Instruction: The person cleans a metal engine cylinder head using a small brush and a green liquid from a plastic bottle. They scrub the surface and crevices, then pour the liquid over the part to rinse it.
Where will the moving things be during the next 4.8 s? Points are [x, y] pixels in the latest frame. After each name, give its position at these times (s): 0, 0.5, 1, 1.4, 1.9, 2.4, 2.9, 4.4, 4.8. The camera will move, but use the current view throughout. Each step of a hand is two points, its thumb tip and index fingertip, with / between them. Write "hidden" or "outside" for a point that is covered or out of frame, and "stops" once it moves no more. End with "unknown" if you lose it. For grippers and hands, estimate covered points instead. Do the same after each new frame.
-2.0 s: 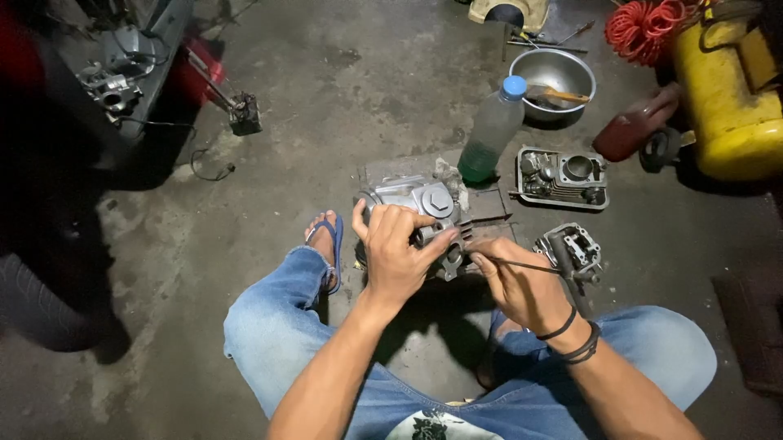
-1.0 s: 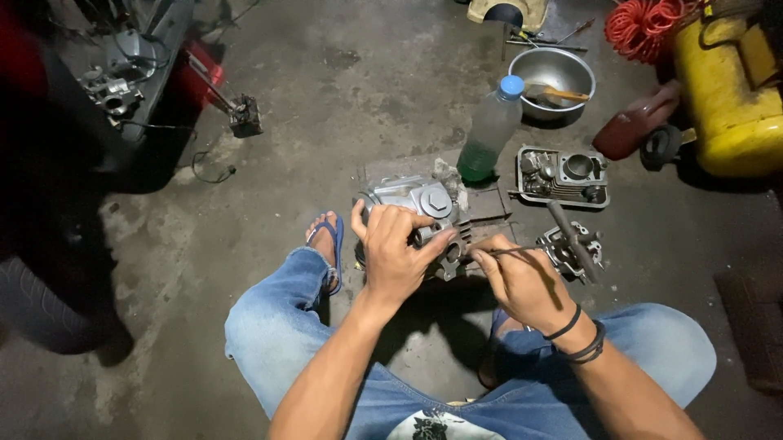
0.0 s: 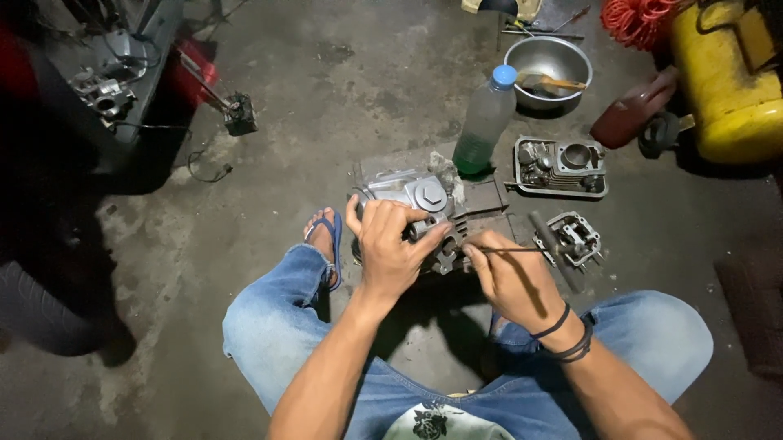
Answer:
T-handle metal tool: [514, 249] [518, 243] [519, 240] [518, 240] [529, 242] [520, 236] [518, 227] [516, 231] [515, 222]
right hand: [466, 247]/[463, 249] [470, 241]/[471, 243] [473, 242]/[470, 242] [472, 243]/[472, 243] [477, 237]/[474, 237] [473, 238]/[472, 238] [473, 238]/[472, 238] [465, 239]/[478, 250] [471, 240]/[470, 236]

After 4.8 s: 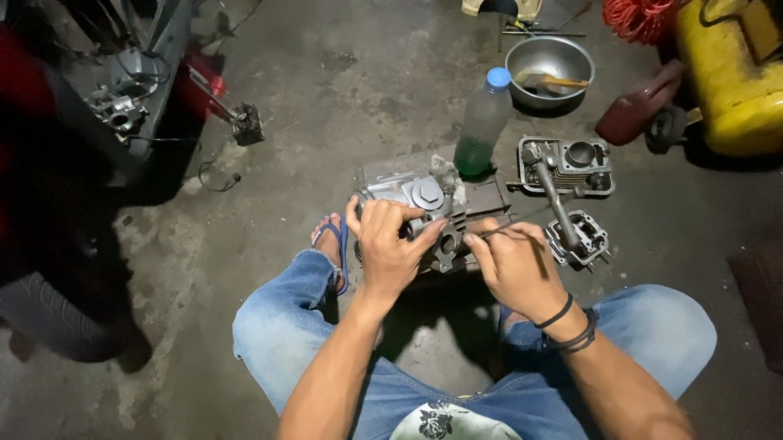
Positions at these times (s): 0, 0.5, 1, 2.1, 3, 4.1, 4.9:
finned metal cylinder head: [418, 218] [419, 217] [419, 218] [418, 217] [413, 205] [414, 200] [406, 192]
T-handle metal tool: [513, 221] [512, 226] [506, 233] [498, 241] [482, 196] [483, 200] [474, 189]
left hand: [444, 222]/[419, 219] [445, 224]/[420, 220] [444, 223]/[418, 220] [442, 221]/[417, 216] [432, 188]/[409, 186] [426, 181]/[402, 181] [410, 163]/[390, 166]
right hand: [469, 240]/[469, 236] [468, 236]/[467, 236] [467, 239]/[466, 243] [456, 244]/[459, 249] [447, 211]/[453, 209] [450, 214]/[450, 211] [437, 198]/[439, 199]

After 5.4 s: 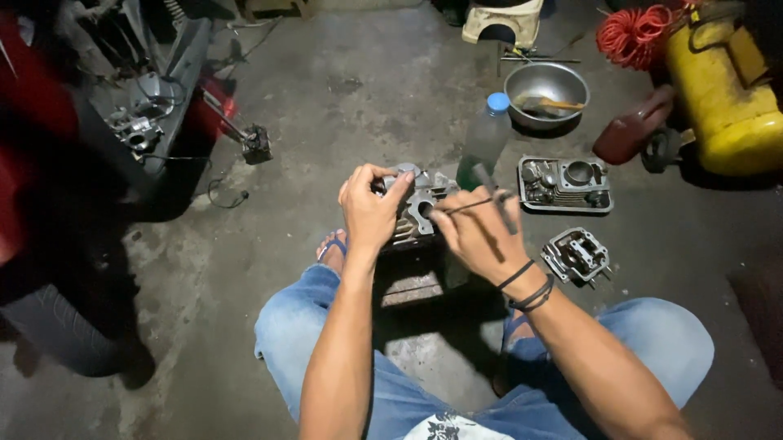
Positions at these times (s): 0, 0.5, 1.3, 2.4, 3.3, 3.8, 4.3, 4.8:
finned metal cylinder head: [410, 205] [411, 207] [403, 213] [389, 193] [400, 175] [410, 171] [417, 169] [421, 165]
T-handle metal tool: [471, 205] [474, 203] [597, 184] [509, 209] [500, 199] [512, 158] [520, 158] [507, 145]
left hand: [413, 177]/[392, 179] [412, 177]/[392, 179] [380, 172]/[375, 177] [367, 157]/[352, 176] [400, 126]/[377, 145] [415, 116]/[393, 134] [437, 117]/[413, 128] [450, 128]/[425, 134]
right hand: [436, 215]/[439, 212] [439, 210]/[441, 209] [542, 183]/[540, 183] [468, 211]/[458, 193] [456, 190]/[455, 172] [467, 148]/[460, 138] [464, 148]/[460, 148] [456, 143]/[455, 152]

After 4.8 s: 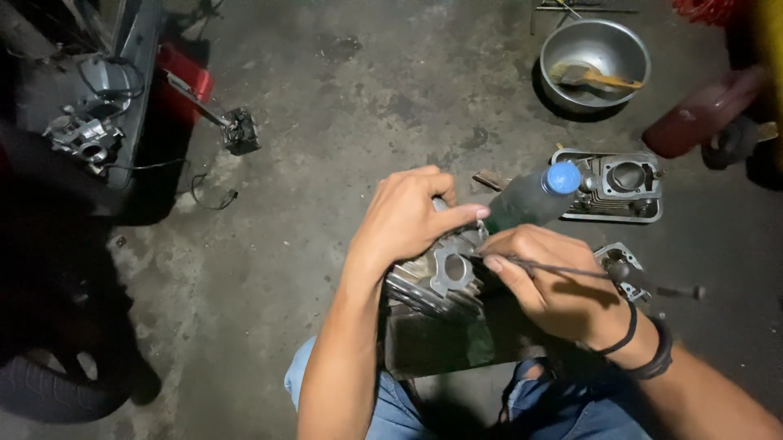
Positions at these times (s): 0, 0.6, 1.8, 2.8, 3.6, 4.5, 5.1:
finned metal cylinder head: [438, 265] [441, 270] [440, 272] [443, 269] [449, 282] [417, 305] [408, 290]
T-handle metal tool: [569, 271] [544, 307] [525, 304] [535, 286] [511, 283] [466, 334] [460, 336]
left hand: [481, 215]/[445, 212] [487, 224]/[451, 219] [488, 224]/[452, 217] [489, 222]/[453, 216] [497, 236]/[449, 233] [445, 262]/[406, 260] [395, 268]/[373, 231]
right hand: [491, 256]/[488, 260] [477, 280]/[482, 280] [471, 271]/[491, 278] [476, 266]/[494, 273] [463, 288]/[474, 287] [423, 327]/[441, 320] [419, 330]/[441, 323]

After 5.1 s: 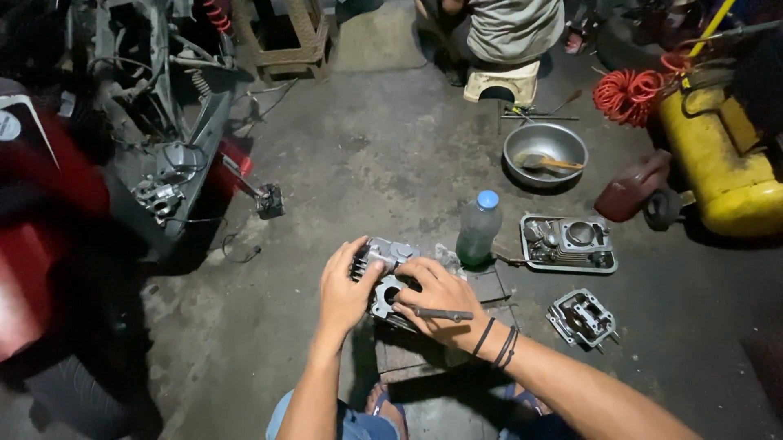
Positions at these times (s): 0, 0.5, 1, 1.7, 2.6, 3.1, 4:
finned metal cylinder head: [390, 284] [396, 277] [391, 263] [384, 261] [386, 265] [391, 268] [396, 271]
T-handle metal tool: [426, 310] [468, 282] [466, 263] [453, 278] [446, 279] [438, 287] [476, 271]
left hand: [381, 264]/[367, 242] [401, 243]/[397, 237] [413, 240]/[408, 234] [411, 243]/[406, 237] [412, 246]/[406, 237] [410, 245]/[404, 237] [404, 243]/[402, 230]
right hand: [396, 304]/[412, 302] [427, 279]/[426, 278] [425, 269]/[425, 269] [423, 268]/[430, 270] [424, 279]/[426, 287] [415, 278]/[425, 290] [435, 271]/[439, 275]

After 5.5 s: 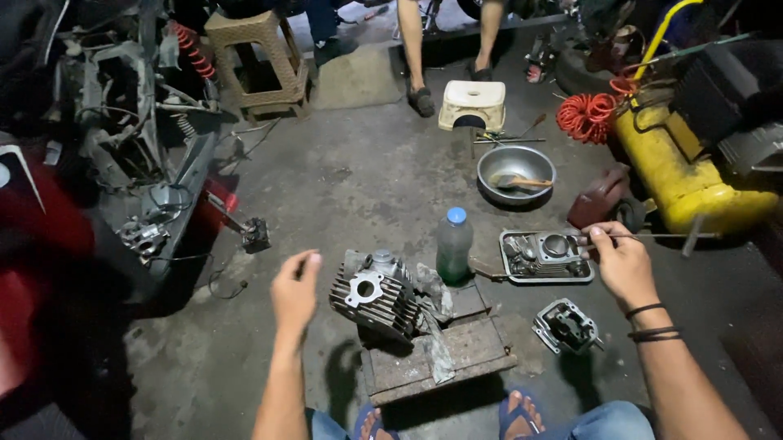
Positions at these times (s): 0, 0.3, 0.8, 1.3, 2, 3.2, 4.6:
finned metal cylinder head: [376, 295] [376, 295] [376, 295] [376, 295] [337, 298] [324, 279] [327, 281]
T-handle metal tool: [642, 236] [637, 238] [685, 209] [573, 262] [483, 294] [440, 308] [434, 300]
left hand: [314, 257]/[318, 253] [285, 260]/[292, 279] [229, 257]/[229, 230] [360, 292]/[355, 279] [393, 274]/[387, 269] [397, 277]/[388, 265] [399, 280]/[387, 267]
right hand: [596, 230]/[585, 235] [593, 234]/[584, 239] [631, 220]/[622, 219] [529, 271]/[531, 274] [447, 289]/[440, 291] [404, 307]/[416, 307] [405, 297]/[409, 300]

